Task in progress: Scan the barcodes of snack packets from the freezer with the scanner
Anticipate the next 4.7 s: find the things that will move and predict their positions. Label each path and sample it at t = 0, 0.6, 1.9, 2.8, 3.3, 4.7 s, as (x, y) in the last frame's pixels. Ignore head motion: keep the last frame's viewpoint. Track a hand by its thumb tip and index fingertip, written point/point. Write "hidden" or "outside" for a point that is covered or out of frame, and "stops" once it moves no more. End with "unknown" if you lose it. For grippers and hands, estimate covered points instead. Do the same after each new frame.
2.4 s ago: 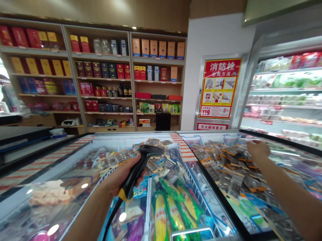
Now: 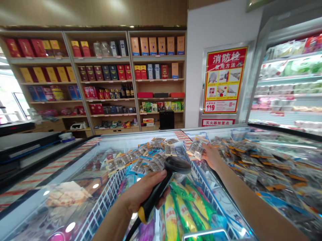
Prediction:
black and yellow barcode scanner: (164, 181) (163, 180) (163, 160) (166, 174) (164, 172) (167, 173)
left hand: (167, 170)/(168, 184) (166, 171)/(166, 185) (166, 154)/(167, 164) (173, 167)/(170, 177) (170, 165)/(169, 178) (175, 167)/(172, 181)

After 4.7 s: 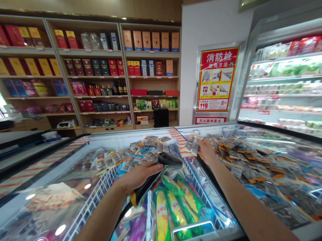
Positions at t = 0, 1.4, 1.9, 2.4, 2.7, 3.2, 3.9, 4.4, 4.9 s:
black and yellow barcode scanner: (156, 171) (163, 176) (162, 172) (162, 169) (164, 164) (191, 163) (182, 179) (186, 176) (231, 148)
clear packet of dark snack: hidden hidden hidden hidden hidden hidden (136, 150) (137, 147) (176, 151)
left hand: (164, 165)/(161, 178) (170, 168)/(168, 179) (170, 167)/(166, 177) (168, 158)/(167, 168) (167, 160)/(168, 155) (167, 178)/(162, 169) (131, 153)/(130, 147) (139, 156)/(135, 146) (178, 159)/(174, 146)
right hand: (196, 140)/(196, 140) (194, 141)/(194, 142) (194, 141)/(194, 141) (174, 155)/(174, 156) (168, 164)/(163, 166) (187, 149)/(178, 152) (174, 168)/(169, 178) (178, 164)/(171, 171) (226, 137)/(219, 138)

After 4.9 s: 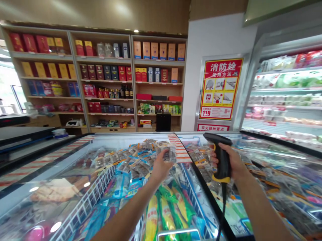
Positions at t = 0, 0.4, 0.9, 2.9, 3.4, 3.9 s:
black and yellow barcode scanner: (221, 157) (241, 159) (213, 175) (194, 161) (138, 166) (144, 175)
left hand: (171, 164)/(168, 151) (205, 169)/(201, 155) (159, 166)/(154, 159) (186, 152)/(195, 157) (137, 155)/(150, 159) (146, 163)/(154, 170)
right hand: (217, 145)/(211, 146) (239, 149)/(230, 149) (204, 161)/(198, 166) unknown

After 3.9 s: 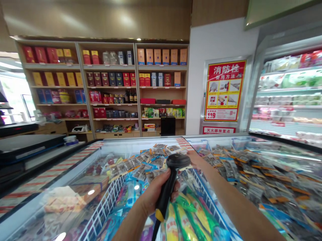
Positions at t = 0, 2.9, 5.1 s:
black and yellow barcode scanner: (170, 183) (184, 195) (158, 177)
left hand: (170, 170)/(178, 177) (186, 180)/(189, 194) (162, 163)/(165, 175)

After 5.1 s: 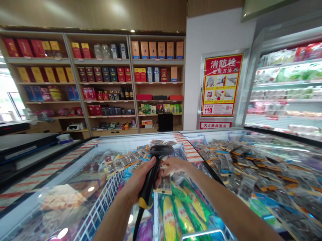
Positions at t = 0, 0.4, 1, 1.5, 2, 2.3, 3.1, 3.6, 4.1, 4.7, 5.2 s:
black and yellow barcode scanner: (153, 172) (169, 184) (175, 189) (169, 183) (157, 176) (146, 169) (154, 176) (170, 189) (171, 189) (167, 187) (167, 188)
clear snack packet with pale edge: (164, 183) (200, 149) (199, 153) (201, 150) (255, 140) hidden hidden hidden hidden hidden hidden
clear snack packet with blue edge: hidden hidden hidden hidden hidden hidden (187, 154) (197, 153) (197, 155) (198, 156) (200, 157)
left hand: (157, 158)/(160, 170) (174, 169)/(174, 181) (182, 176)/(180, 188) (175, 172)/(175, 180) (161, 162)/(164, 172) (150, 158)/(155, 169) (160, 163)/(161, 174) (176, 177)/(175, 187) (177, 179)/(177, 188) (172, 180)/(176, 184) (171, 182)/(175, 188)
right hand: (164, 176)/(163, 170) (207, 150)/(208, 148) (206, 152)/(205, 150) (208, 149)/(208, 148) (250, 140)/(256, 140) (215, 143)/(215, 140) (190, 150)/(192, 151) (205, 151)/(205, 150) stops

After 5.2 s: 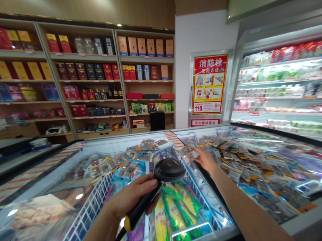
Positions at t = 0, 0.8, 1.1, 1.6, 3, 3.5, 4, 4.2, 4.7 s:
black and yellow barcode scanner: (153, 189) (156, 191) (143, 177) (134, 175) (148, 180) (146, 181) (141, 182) (144, 182) (145, 181)
clear snack packet with blue edge: (190, 154) (189, 155) (196, 146) hidden hidden hidden hidden hidden hidden
clear snack packet with pale edge: hidden hidden hidden hidden hidden hidden hidden (183, 154) (181, 173)
left hand: (158, 182)/(162, 188) (160, 181)/(162, 187) (148, 166)/(150, 176) (138, 163)/(143, 174) (148, 173)/(155, 182) (147, 172)/(153, 182) (146, 168)/(149, 180) (149, 171)/(151, 182) (150, 171)/(151, 184)
right hand: (194, 148)/(195, 149) (193, 149)/(195, 151) (203, 141)/(206, 141) (235, 132)/(236, 129) unknown

